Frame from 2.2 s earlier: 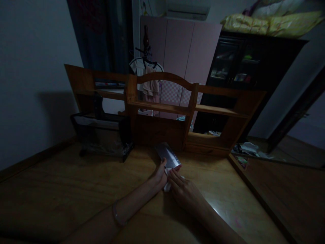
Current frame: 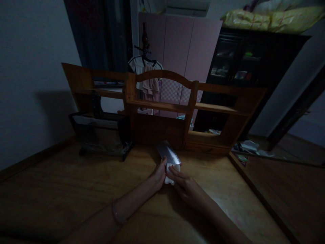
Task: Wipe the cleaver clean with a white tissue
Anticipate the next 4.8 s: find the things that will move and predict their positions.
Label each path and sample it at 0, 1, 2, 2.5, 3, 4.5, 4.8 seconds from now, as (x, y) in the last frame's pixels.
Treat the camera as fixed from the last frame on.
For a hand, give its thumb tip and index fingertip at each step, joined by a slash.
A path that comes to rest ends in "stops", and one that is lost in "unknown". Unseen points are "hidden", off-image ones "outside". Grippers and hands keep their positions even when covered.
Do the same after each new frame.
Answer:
white tissue: (172, 174) (174, 176) (176, 173) (174, 178) (174, 189) (177, 175) (190, 186)
left hand: (167, 156)/(176, 161) (166, 156)/(176, 160) (166, 156)/(174, 160) (167, 155)/(175, 160) (167, 155)/(173, 160) (166, 156)/(175, 158) (167, 156)/(170, 157)
right hand: (178, 185)/(168, 172) (181, 188)/(170, 179) (181, 184)/(173, 176) (179, 189)/(169, 186) (181, 196)/(180, 203) (180, 179)/(174, 175) (187, 183)/(190, 191)

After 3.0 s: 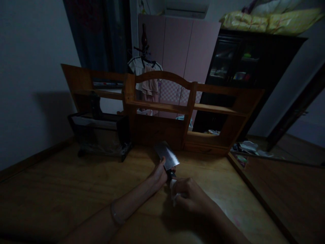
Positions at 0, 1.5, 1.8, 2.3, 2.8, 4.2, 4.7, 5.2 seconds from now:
white tissue: (173, 190) (175, 175) (189, 187) (188, 192) (188, 192) (184, 201) (185, 196) (187, 192)
right hand: (180, 197)/(179, 204) (179, 179)/(173, 175) (186, 183)/(189, 192) (190, 177)/(185, 187) (186, 179)/(184, 177) (188, 187)/(186, 185) (181, 178)/(183, 174) (186, 180)/(180, 178)

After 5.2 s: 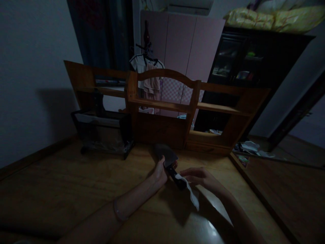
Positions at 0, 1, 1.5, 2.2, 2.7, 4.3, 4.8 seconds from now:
white tissue: (189, 190) (180, 183) (180, 189) (177, 187) (179, 189) (176, 185) (173, 183)
right hand: (188, 178)/(182, 176) (184, 186)/(183, 178) (191, 192)/(179, 182) (182, 194)/(176, 181) (185, 191)/(180, 185) (180, 195)/(175, 179) (177, 197)/(173, 176)

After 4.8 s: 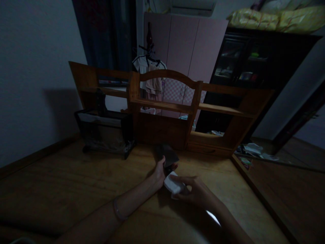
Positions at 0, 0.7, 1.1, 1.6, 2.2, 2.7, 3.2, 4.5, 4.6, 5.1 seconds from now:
white tissue: (174, 184) (175, 183) (177, 183) (177, 183) (177, 183) (178, 183) (178, 184) (184, 182) (187, 176) (197, 169)
right hand: (177, 198)/(173, 177) (187, 188)/(176, 172) (191, 186)/(177, 174) (190, 185)/(177, 176) (191, 187)/(177, 179) (191, 188)/(177, 181) (189, 189)/(177, 184) (178, 187)/(182, 188) (185, 179)/(184, 181) (197, 165)/(194, 158)

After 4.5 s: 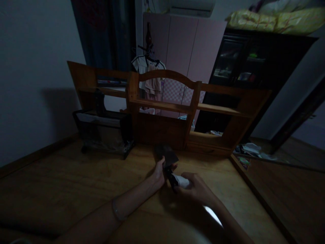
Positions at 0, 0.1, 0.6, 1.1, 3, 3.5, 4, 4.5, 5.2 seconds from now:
steel cleaver with black handle: (168, 157) (168, 157) (168, 157) (168, 156) (174, 150) (174, 151) (171, 155) (169, 155) (166, 155)
white tissue: (183, 182) (186, 176) (196, 169) (190, 181) (188, 190) (191, 189) (196, 185) (197, 175) (197, 166)
left hand: (165, 156)/(171, 158) (165, 156)/(171, 159) (165, 156)/(171, 158) (165, 156)/(171, 159) (176, 156)/(179, 154) (179, 161)/(180, 160) (179, 166)/(181, 163) (177, 164)/(179, 164) (175, 161)/(178, 160)
right hand: (178, 187)/(181, 187) (184, 179)/(183, 180) (196, 165)/(193, 158) (189, 168)/(190, 177) (190, 172)/(182, 171) (195, 180)/(191, 173) (200, 175)/(193, 165) (199, 163)/(198, 170) (199, 166)/(196, 164)

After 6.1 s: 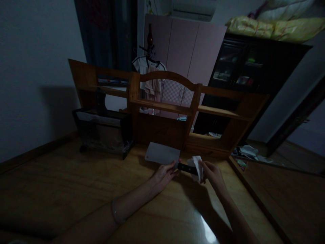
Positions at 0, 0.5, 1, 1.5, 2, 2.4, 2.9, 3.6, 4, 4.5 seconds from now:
right hand: (201, 162)/(199, 169) (200, 163)/(198, 165) (197, 169)/(193, 170) (197, 168)/(198, 166) (197, 167)/(197, 163) (197, 167)/(195, 167) (196, 167)/(195, 166) (200, 161)/(197, 165) (205, 161)/(201, 164) (198, 163)/(196, 162)

